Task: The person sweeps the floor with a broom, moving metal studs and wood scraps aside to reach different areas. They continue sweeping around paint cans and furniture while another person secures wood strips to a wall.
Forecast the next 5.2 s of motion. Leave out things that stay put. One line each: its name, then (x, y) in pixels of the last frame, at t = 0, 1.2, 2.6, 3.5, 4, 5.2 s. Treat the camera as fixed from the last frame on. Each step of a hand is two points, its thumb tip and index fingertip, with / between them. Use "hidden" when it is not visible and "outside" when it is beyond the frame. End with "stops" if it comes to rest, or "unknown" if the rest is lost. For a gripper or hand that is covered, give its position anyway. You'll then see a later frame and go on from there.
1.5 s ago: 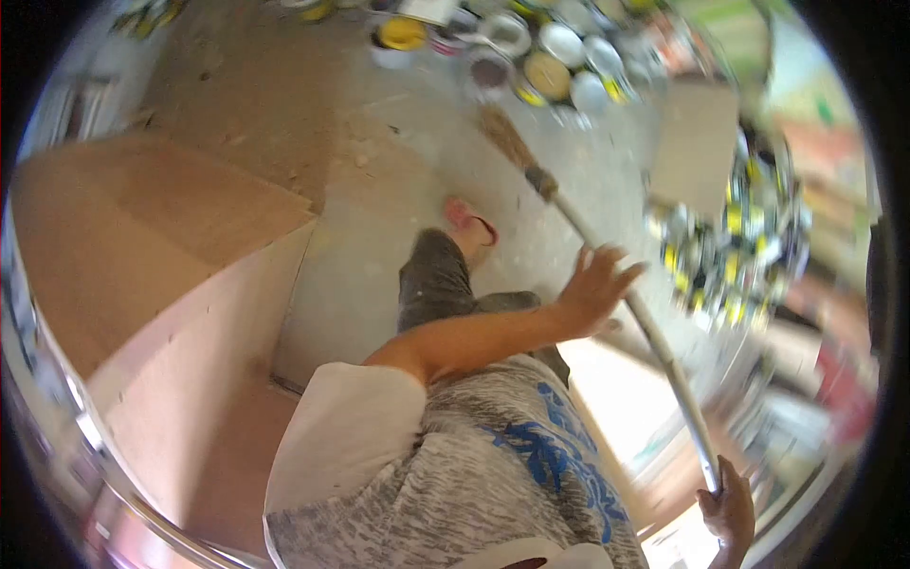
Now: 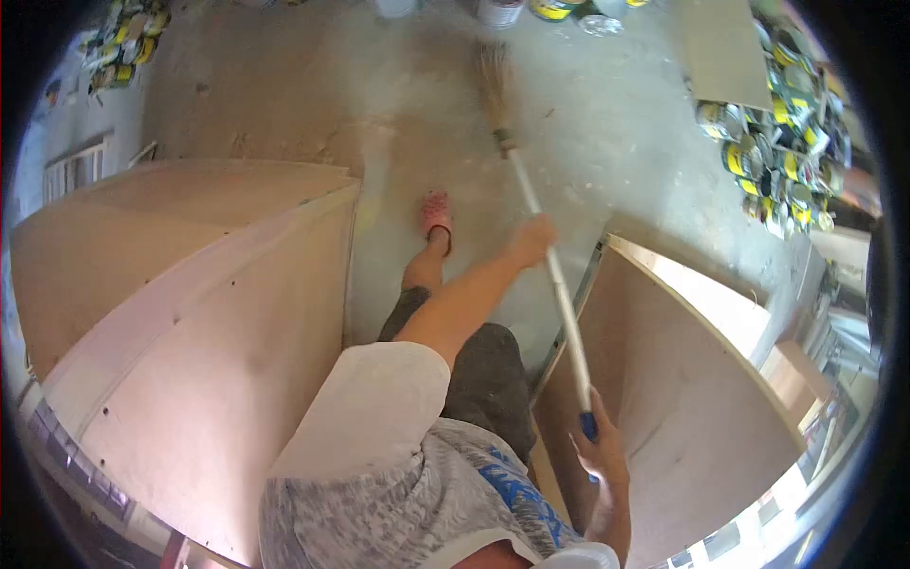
straw broom with a long silver handle: (540, 235) outside (225, 4) outside (193, 2) outside
left hand: (544, 241)/(545, 233) (536, 31)/(517, 31) (235, 7)/(241, 6) outside (221, 5)/(226, 6) outside

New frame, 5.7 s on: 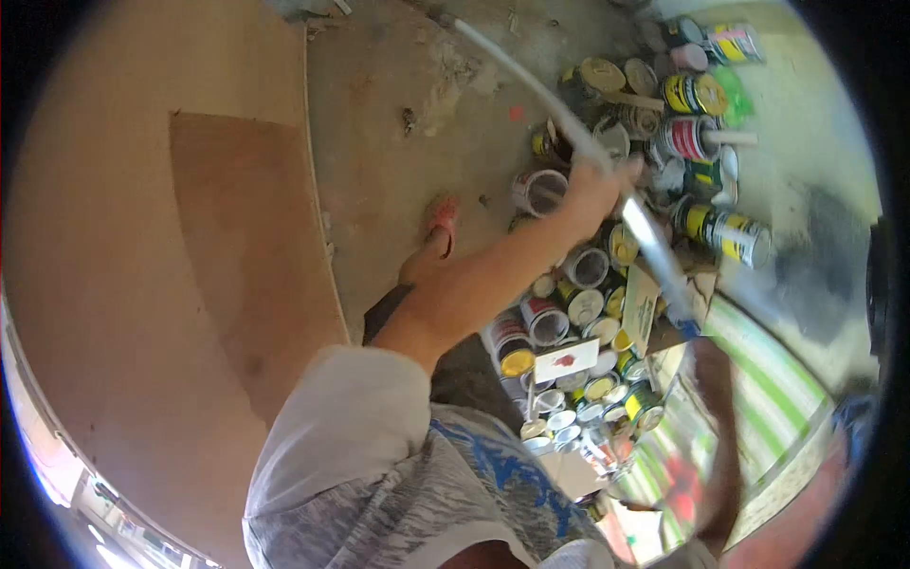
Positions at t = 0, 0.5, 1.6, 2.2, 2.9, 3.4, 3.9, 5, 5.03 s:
straw broom with a long silver handle: (583, 142) (415, 298) (397, 131) outside (480, 115) outside outside outside outside
left hand: (619, 151)/(609, 155) (384, 403)/(371, 377) (375, 255)/(378, 253) (552, 113)/(527, 96) (471, 125)/(478, 131) outside outside outside outside
right hand: (695, 350)/(690, 341) (405, 284)/(411, 280) (407, 113)/(411, 109) outside (554, 64)/(530, 63) outside unknown

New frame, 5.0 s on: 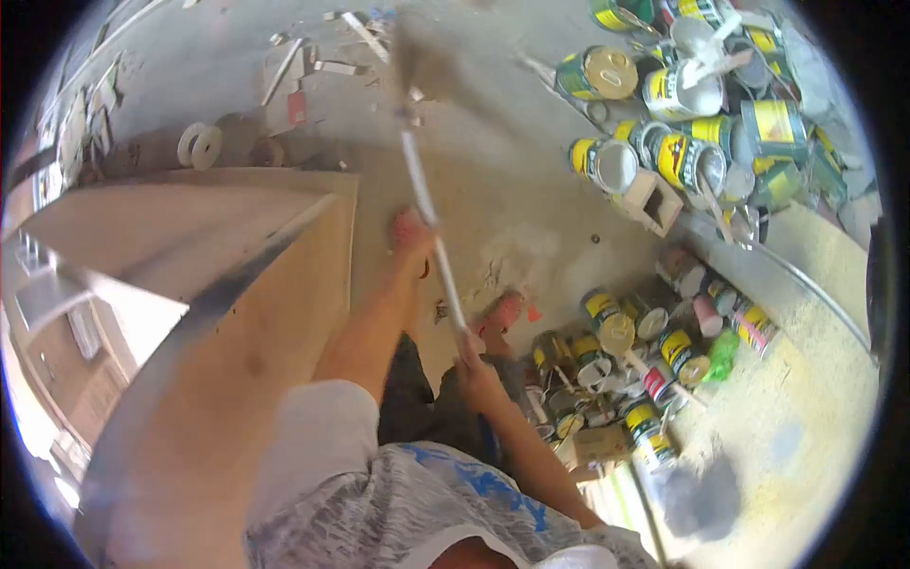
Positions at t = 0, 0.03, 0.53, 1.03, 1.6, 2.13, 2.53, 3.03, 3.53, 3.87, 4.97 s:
straw broom with a long silver handle: (434, 235) (420, 224) (489, 301) (428, 258) (488, 170) outside outside outside hidden hidden outside
left hand: (439, 224)/(427, 228) (426, 211)/(415, 215) (521, 367)/(501, 350) (457, 271)/(449, 269) (550, 206)/(521, 211) outside (528, 5)/(546, 10) (212, 7)/(220, 4) unknown
right hand: (460, 364)/(469, 329) (449, 352)/(457, 316) (538, 486)/(547, 459) (528, 402)/(529, 369) (650, 344)/(639, 297) outside unknown

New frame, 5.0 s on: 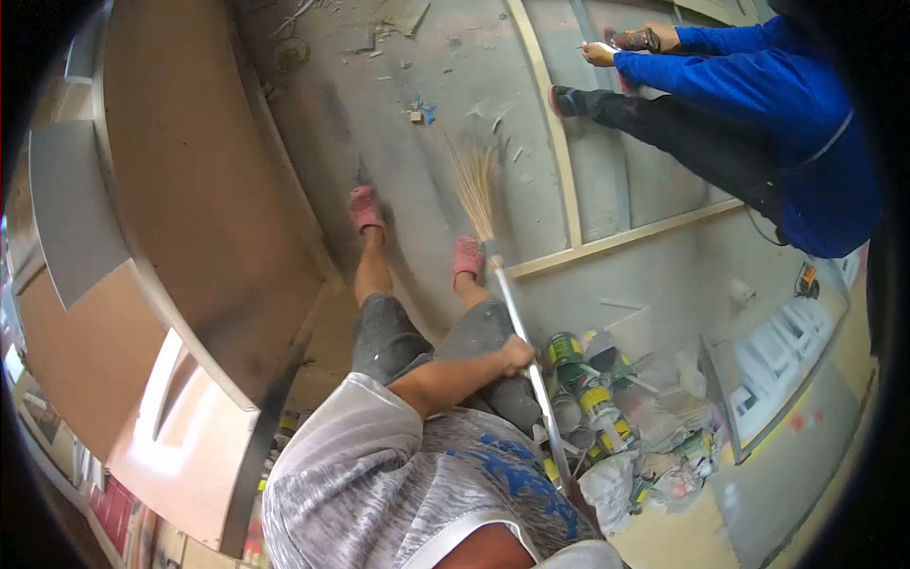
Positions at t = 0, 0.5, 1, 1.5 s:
straw broom with a long silver handle: (519, 334) (361, 169) (380, 60) (411, 24)
left hand: (539, 344)/(536, 349) (370, 149)/(368, 165) (391, 62)/(399, 65) (431, 28)/(428, 36)
right hand: (565, 499)/(570, 480) (470, 326)/(477, 288) outside (659, 163)/(638, 113)

